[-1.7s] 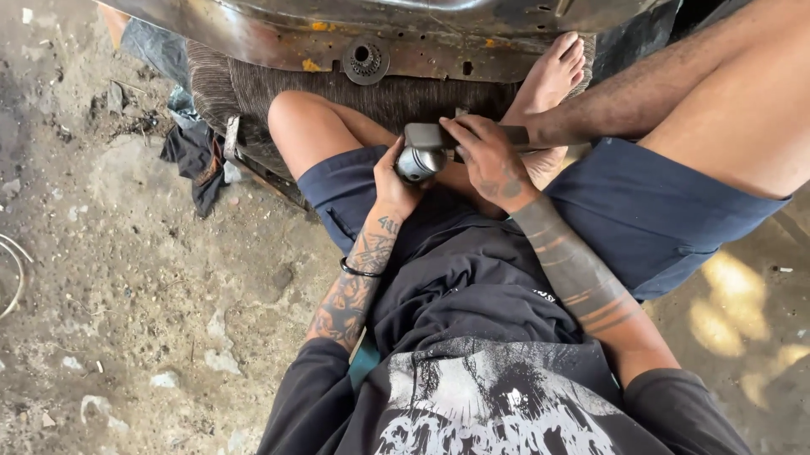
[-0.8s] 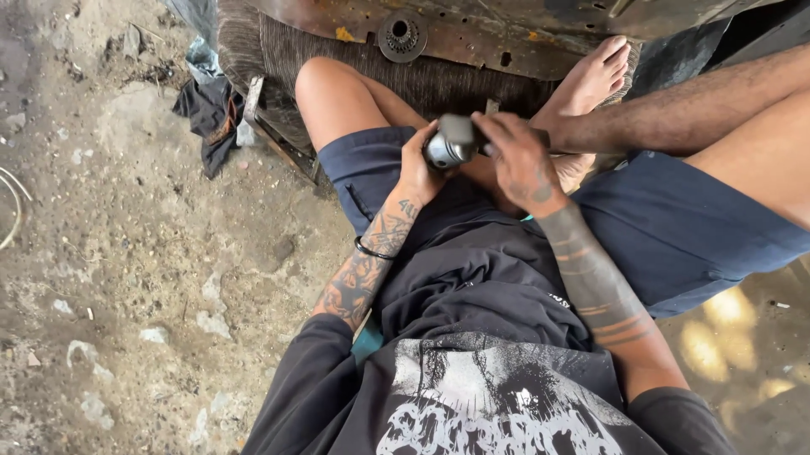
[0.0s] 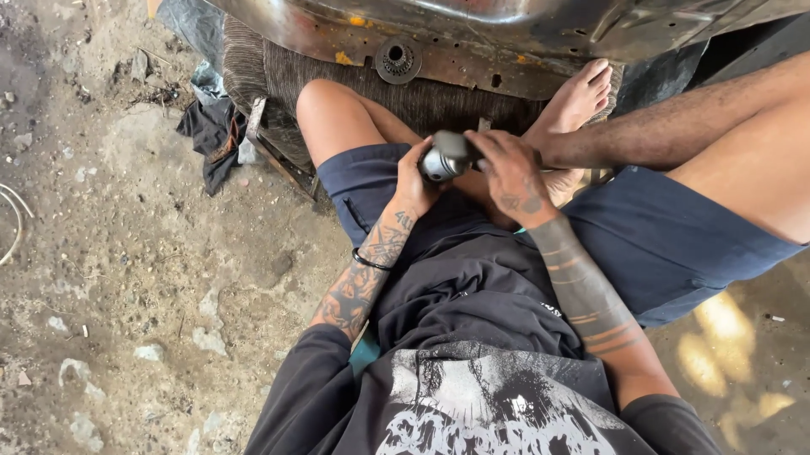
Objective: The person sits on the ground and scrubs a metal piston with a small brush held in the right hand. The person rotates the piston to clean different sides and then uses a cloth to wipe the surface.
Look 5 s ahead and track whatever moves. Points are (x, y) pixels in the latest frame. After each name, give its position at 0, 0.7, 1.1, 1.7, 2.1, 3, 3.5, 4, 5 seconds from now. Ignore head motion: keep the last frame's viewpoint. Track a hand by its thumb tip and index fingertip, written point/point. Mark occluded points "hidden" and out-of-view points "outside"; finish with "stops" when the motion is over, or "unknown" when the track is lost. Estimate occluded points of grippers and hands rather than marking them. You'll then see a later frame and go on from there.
silver metal piston: (442, 163) (447, 167) (442, 157) (440, 161) (442, 164) (362, 76) (364, 80) (366, 79) (396, 112)
flat metal file: (487, 152) (490, 156) (474, 164) (478, 155) (479, 151) (435, 20) outside (381, 19) hidden
left hand: (431, 136)/(436, 147) (440, 142)/(447, 148) (441, 139)/(445, 144) (434, 133)/(440, 144) (433, 138)/(439, 141) (346, 67)/(366, 70) (347, 71)/(370, 76) (349, 72)/(370, 77) (373, 93)/(384, 94)
right hand: (481, 160)/(469, 132) (484, 165)/(472, 137) (466, 179)/(453, 153) (470, 170)/(459, 145) (471, 165)/(461, 139) outside (428, 6)/outside (385, 39)/(376, 10) (412, 94)/(402, 70)

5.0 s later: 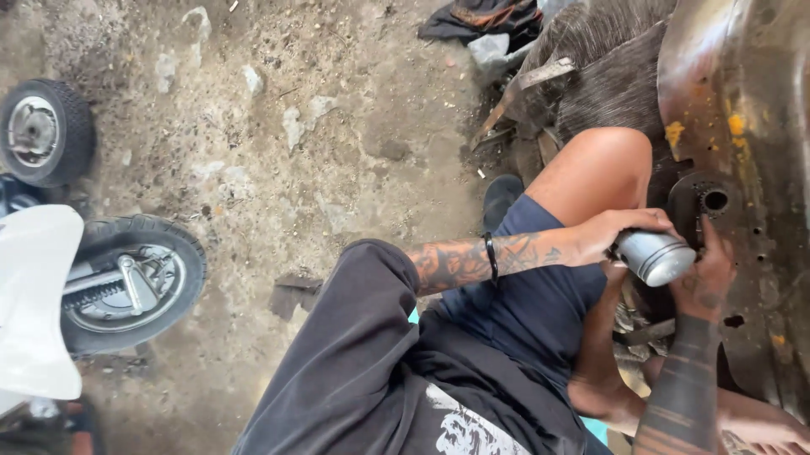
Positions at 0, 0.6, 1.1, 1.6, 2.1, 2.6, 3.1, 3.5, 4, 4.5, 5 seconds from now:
silver metal piston: (656, 257) (585, 299) (585, 356) (594, 339) (585, 336) (580, 338) (580, 333) (589, 330) (584, 337) stops
flat metal file: hidden (704, 287) (631, 385) (617, 422) (613, 412) (631, 426) (626, 420) (615, 414) (620, 423) (625, 415) (623, 407)
left hand: (669, 222)/(672, 233) (594, 268)/(593, 281) (606, 335)/(592, 341) (599, 322)/(615, 319) (602, 310)/(602, 326) (598, 314)/(602, 334) (597, 309)/(602, 330) (597, 307)/(601, 319) (597, 311)/(600, 330) stops
right hand: (678, 241)/(703, 212) (703, 302)/(723, 272) (747, 400)/(777, 397) (592, 402)/(606, 384) (596, 402)/(598, 380) (603, 405)/(591, 373) (601, 395)/(604, 373) (589, 404)/(574, 368) (596, 415)/(586, 377) (599, 404)/(590, 368) (606, 400)/(601, 371)

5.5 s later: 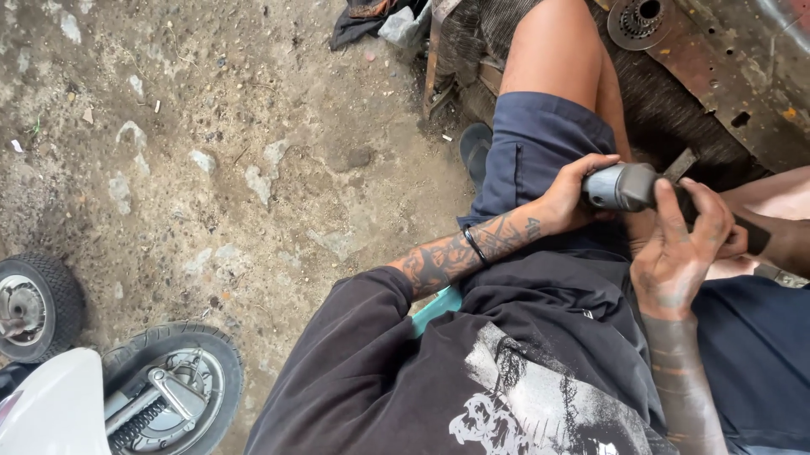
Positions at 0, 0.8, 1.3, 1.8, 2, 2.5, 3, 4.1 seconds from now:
flat metal file: (696, 211) (694, 215) (688, 217) (680, 219) (689, 227) (698, 215) stops
right hand: (667, 212)/(647, 186) (668, 218)/(653, 191) (661, 213)/(646, 192) (641, 216)/(636, 195) (661, 217)/(649, 190) (661, 211)/(661, 184) (655, 213)/(649, 187) (669, 216)/(645, 186)

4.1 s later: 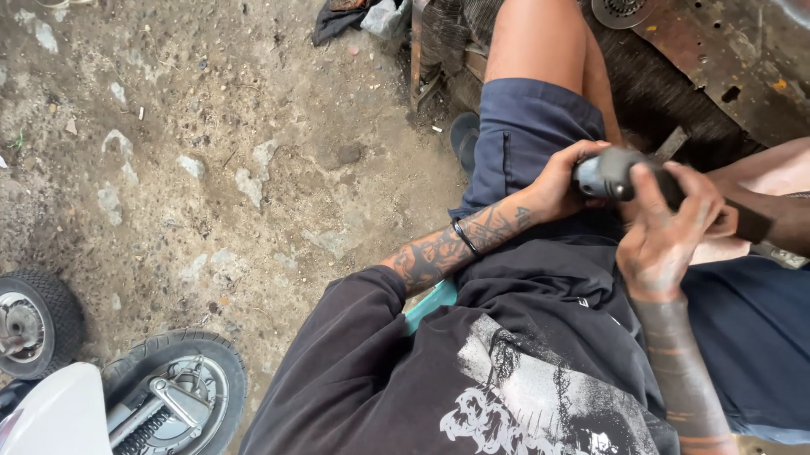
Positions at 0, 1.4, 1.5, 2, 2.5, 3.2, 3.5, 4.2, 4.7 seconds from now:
silver metal piston: (599, 176) (596, 174) (600, 177) (612, 177) (594, 169) (574, 172) (591, 168) stops
flat metal file: (686, 198) (684, 200) (679, 190) (674, 183) (656, 194) (681, 206) (670, 205) (695, 192) (685, 193)
left hand: (606, 143)/(615, 160) (603, 142)/(611, 166) (602, 144)/(615, 163) (608, 143)/(617, 157) (597, 143)/(611, 152) (583, 144)/(595, 158) (589, 143)/(606, 153) (589, 146)/(598, 158) (597, 137)/(601, 152)
right hand: (656, 201)/(630, 172) (651, 203)/(627, 174) (652, 198)/(645, 171) (649, 194)/(646, 167) (633, 198)/(620, 172) (644, 203)/(626, 174) (639, 201)/(620, 171) (668, 192)/(649, 157) (645, 194)/(634, 161)

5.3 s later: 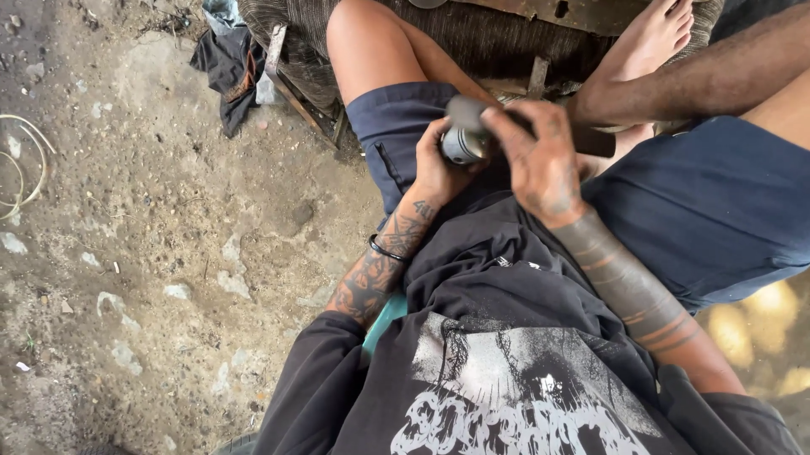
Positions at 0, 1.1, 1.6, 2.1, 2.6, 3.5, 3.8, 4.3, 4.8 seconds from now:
silver metal piston: (463, 143) (466, 134) (413, 168) (302, 248) (417, 193) (499, 124) (497, 125) (500, 121) (509, 144)
flat metal file: (532, 129) (528, 140) (457, 167) (319, 228) (476, 157) (570, 133) (563, 125) (565, 121) (558, 104)
left hand: (451, 115)/(467, 118) (452, 117)/(470, 121) (425, 178)/(433, 156) (277, 238)/(300, 225) (401, 150)/(419, 158) (493, 103)/(502, 116) (486, 102)/(500, 113) (484, 100)/(497, 107) (495, 125)/(512, 127)
right hand: (506, 144)/(478, 124) (501, 156)/(471, 142) (450, 181)/(407, 186) (317, 250)/(274, 271) (472, 175)/(439, 161) (539, 144)/(518, 123) (540, 135)/(522, 109) (543, 124)/(528, 99) (566, 110)/(555, 94)

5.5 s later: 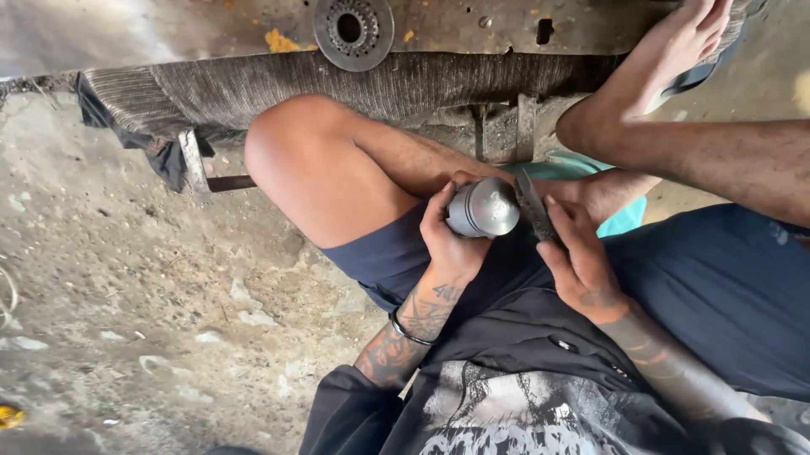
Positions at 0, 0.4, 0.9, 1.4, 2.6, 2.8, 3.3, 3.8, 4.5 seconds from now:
silver metal piston: (482, 209) (468, 188) (496, 211) (482, 212) (465, 171) (476, 225) (485, 228) (489, 237) (468, 232)
flat metal file: (539, 220) (585, 218) (597, 257) (609, 263) (615, 313) (572, 301) (573, 271) (586, 279) (563, 274)
left hand: (446, 182)/(464, 185) (437, 171)/(453, 178) (466, 190)/(478, 201) (452, 190)/(460, 187) (438, 160)/(438, 147) (448, 207)/(462, 208) (467, 225)/(476, 210) (457, 252)/(475, 204) (443, 218)/(453, 215)
right hand: (544, 240)/(553, 195) (578, 263)/(595, 220) (588, 297)/(628, 272) (611, 306)/(623, 275) (616, 325)/(637, 305) (606, 331)/(617, 308) (595, 318)/(610, 284) (579, 325)/(597, 293) (571, 322)/(575, 289)

